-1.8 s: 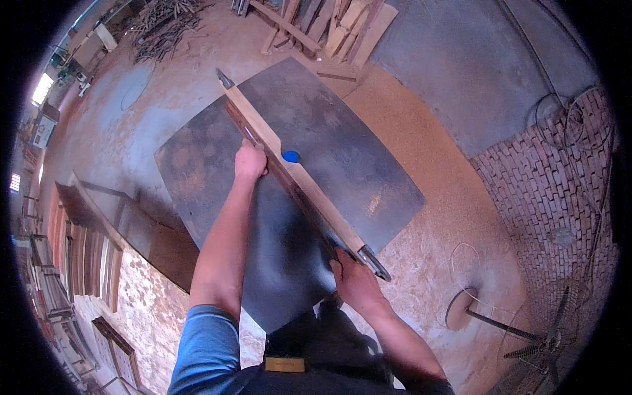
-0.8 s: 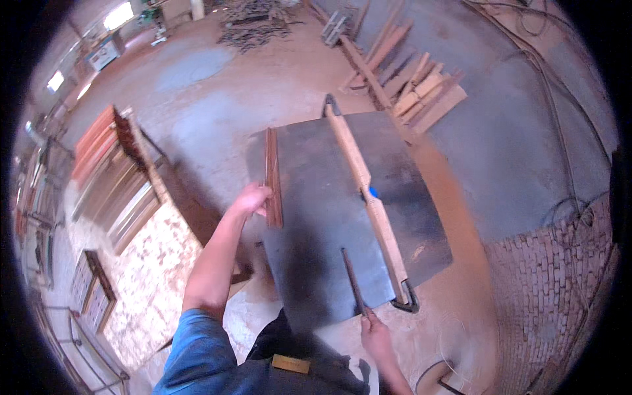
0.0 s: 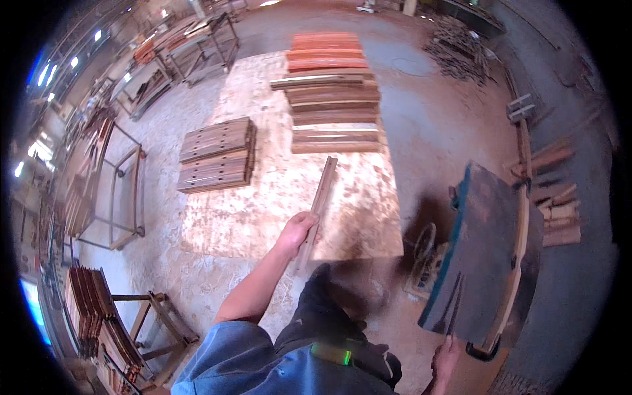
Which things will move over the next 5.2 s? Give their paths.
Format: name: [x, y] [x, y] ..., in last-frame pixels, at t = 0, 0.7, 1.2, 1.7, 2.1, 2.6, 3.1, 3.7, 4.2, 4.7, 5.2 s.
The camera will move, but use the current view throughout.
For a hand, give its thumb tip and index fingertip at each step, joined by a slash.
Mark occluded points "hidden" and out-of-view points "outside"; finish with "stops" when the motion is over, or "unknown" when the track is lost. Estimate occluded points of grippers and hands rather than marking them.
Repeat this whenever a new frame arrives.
thin dark wooden push stick: [455, 311] [407, 254] [398, 259] [401, 281] [400, 285] [403, 283] [423, 301] [452, 376] [449, 387] [450, 376] [459, 362]
dark brown wooden slat: [316, 213] [211, 167] [214, 171] stops
reddish brown wooden slat: [336, 147] [336, 147] [336, 147] [337, 147] [336, 126] [344, 134] [381, 184] [473, 320] [482, 313] [485, 308] [488, 291]
left hand: [314, 215]/[314, 221] [202, 171]/[205, 160] [221, 165]/[219, 150] [307, 157]/[305, 144] [301, 132]/[294, 130] [326, 152]/[319, 144] [360, 206]/[361, 203] [456, 328]/[460, 321] [475, 325]/[470, 312] [484, 310]/[482, 299] [487, 290]/[483, 281]
right hand: [448, 337]/[443, 338] [409, 283]/[406, 290] [395, 287]/[400, 284] [393, 309]/[397, 307] [391, 312]/[394, 312] [395, 311]/[400, 310] [415, 336]/[419, 329] outside/[438, 394] outside outside [447, 387]/[450, 380]

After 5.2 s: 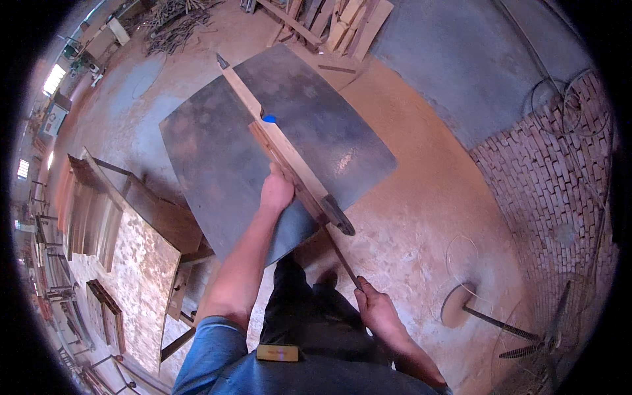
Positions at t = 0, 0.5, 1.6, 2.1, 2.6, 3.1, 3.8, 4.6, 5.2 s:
thin dark wooden push stick: [342, 258] [316, 223] [253, 168] [300, 215] [277, 221] [250, 229] [238, 231] [240, 236] [270, 245]
reddish brown wooden slat: [287, 172] [267, 143] [226, 104] [153, 213] [135, 283] [118, 320] [114, 329] [114, 329] hidden
orange-brown streaked wooden slat: [115, 239] [115, 239] [115, 239] [115, 239] [115, 239] [115, 239] [115, 239] [120, 238] [131, 261]
left hand: [287, 172]/[277, 169] [266, 143]/[260, 146] [230, 113]/[224, 113] [159, 231]/[161, 222] [137, 286]/[138, 282] [117, 329]/[111, 324] [113, 303]/[104, 295] [128, 257]/[127, 259] [146, 283]/[141, 279]
right hand: [357, 293]/[360, 278] [332, 254]/[335, 244] [273, 198]/[278, 190] [319, 249]/[319, 239] [299, 250]/[305, 241] [260, 254]/[272, 247] [243, 262]/[259, 254] [246, 268]/[259, 272] [291, 281]/[296, 268]

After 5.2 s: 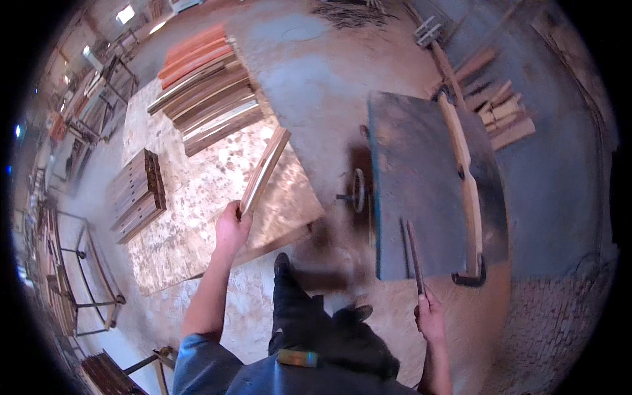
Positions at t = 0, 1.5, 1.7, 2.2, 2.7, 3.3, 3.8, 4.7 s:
thin dark wooden push stick: [416, 261] [451, 331] [449, 326] [450, 314] [455, 290] [458, 234] [452, 188] [433, 258]
orange-brown streaked wooden slat: [259, 180] [448, 238] [450, 235] [447, 230] [446, 204] [439, 160] [428, 128] [347, 177]
left hand: [249, 213]/[242, 203] [447, 243]/[441, 230] [449, 237]/[442, 221] [449, 235]/[437, 217] [448, 207]/[434, 192] [440, 160]/[434, 157] [429, 130]/[422, 124] [347, 183]/[351, 181]
right hand: [421, 297]/[420, 289] [442, 361]/[441, 355] [444, 360]/[445, 350] [448, 346]/[449, 336] [455, 317]/[454, 309] [458, 265]/[457, 259] [456, 217]/[455, 213] [434, 289]/[433, 284]

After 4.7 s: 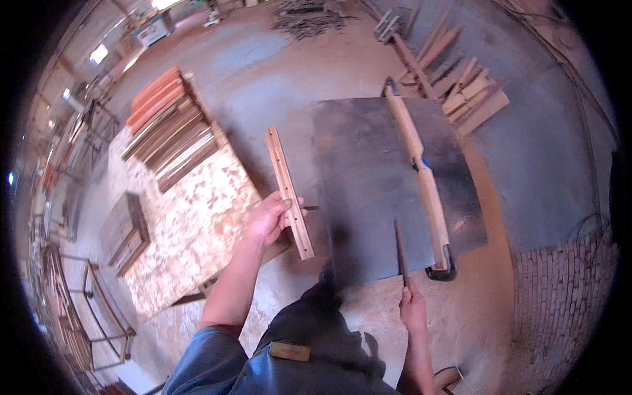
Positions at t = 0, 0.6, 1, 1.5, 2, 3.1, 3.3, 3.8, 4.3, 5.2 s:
thin dark wooden push stick: [401, 257] [404, 246] [368, 229] [352, 234] [346, 261] [424, 287] [438, 296] [472, 304] [480, 294] [449, 299]
orange-brown streaked wooden slat: [289, 193] [186, 234] [131, 256] [131, 259] [131, 259] hidden hidden hidden hidden hidden
brown and cream wooden slat: [189, 168] [189, 168] [189, 168] [189, 168] [192, 174] [250, 219] [304, 231] [381, 229] [397, 268] [424, 272]
left hand: [289, 199]/[294, 196] [186, 248]/[180, 244] [126, 262]/[124, 252] [135, 246]/[128, 233] [181, 200]/[174, 197] [247, 242]/[250, 241] [288, 242]/[297, 245] [335, 245]/[341, 227] [359, 259]/[378, 248] [419, 282]/[410, 267]
right hand: [405, 289]/[406, 283] [411, 278]/[416, 271] [375, 258]/[380, 258] [352, 264]/[360, 260] [342, 297]/[351, 292] [424, 323]/[428, 311] [436, 331]/[441, 319] [449, 335]/[449, 336] [449, 326]/[451, 319] [422, 321]/[423, 317]

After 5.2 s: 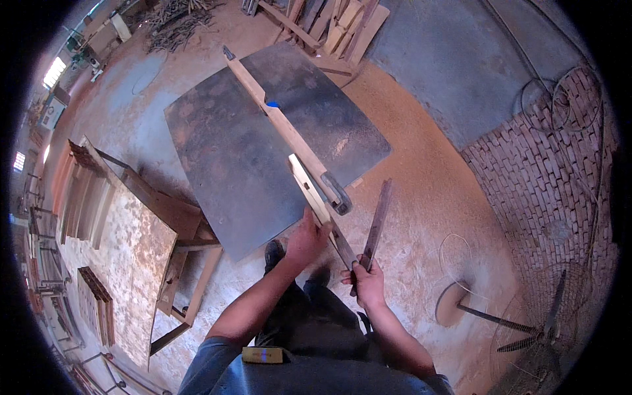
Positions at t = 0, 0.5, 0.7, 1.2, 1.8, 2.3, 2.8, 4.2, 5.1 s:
thin dark wooden push stick: [376, 227] [362, 255] [356, 263] [347, 248] [319, 209] [287, 162] [259, 127] hidden [238, 219]
brown and cream wooden slat: [322, 212] [299, 174] [300, 174] [292, 164] [269, 133] [251, 108] [239, 87] [108, 327] [104, 324]
left hand: [324, 225]/[310, 213] [300, 173]/[286, 167] [299, 172]/[286, 167] [293, 163]/[279, 159] [271, 133]/[263, 135] [250, 104]/[244, 108] [243, 90]/[234, 90] [113, 331]/[106, 326] [107, 244]/[102, 238]
right hand: [356, 263]/[356, 258] [380, 296]/[378, 282] [375, 302]/[375, 288] [365, 283]/[366, 269] [335, 241]/[338, 231] [302, 194]/[306, 186] [271, 152]/[277, 146] [319, 202]/[324, 193] [243, 253]/[257, 247]

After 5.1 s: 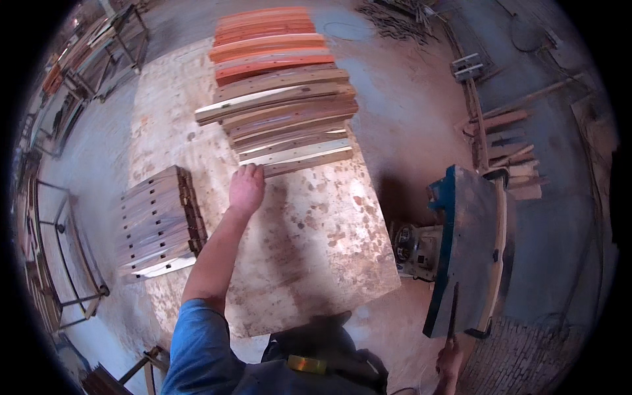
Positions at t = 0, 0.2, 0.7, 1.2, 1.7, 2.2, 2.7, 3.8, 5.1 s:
thin dark wooden push stick: [453, 313] [448, 326] [449, 322] [463, 337] [455, 358] [452, 366] [455, 353] [479, 293] [459, 307]
cream-faced wooden slat: [298, 164] [302, 163] [321, 185] [426, 283] [462, 310] [473, 292] [474, 292] [482, 231] [437, 256]
left hand: [261, 182]/[260, 169] [261, 177]/[260, 171] [283, 204]/[281, 192] [370, 297]/[384, 281] [452, 317]/[453, 315] [470, 304]/[464, 296] [470, 303]/[468, 294] [481, 240]/[477, 232] [429, 275]/[431, 261]
right hand: [451, 339]/[449, 335] [443, 350]/[443, 345] [444, 349]/[445, 342] [457, 361]/[457, 351] [445, 381]/[447, 373] [444, 389]/[444, 381] [451, 375]/[449, 369] [475, 319]/[471, 314] [455, 331]/[453, 325]

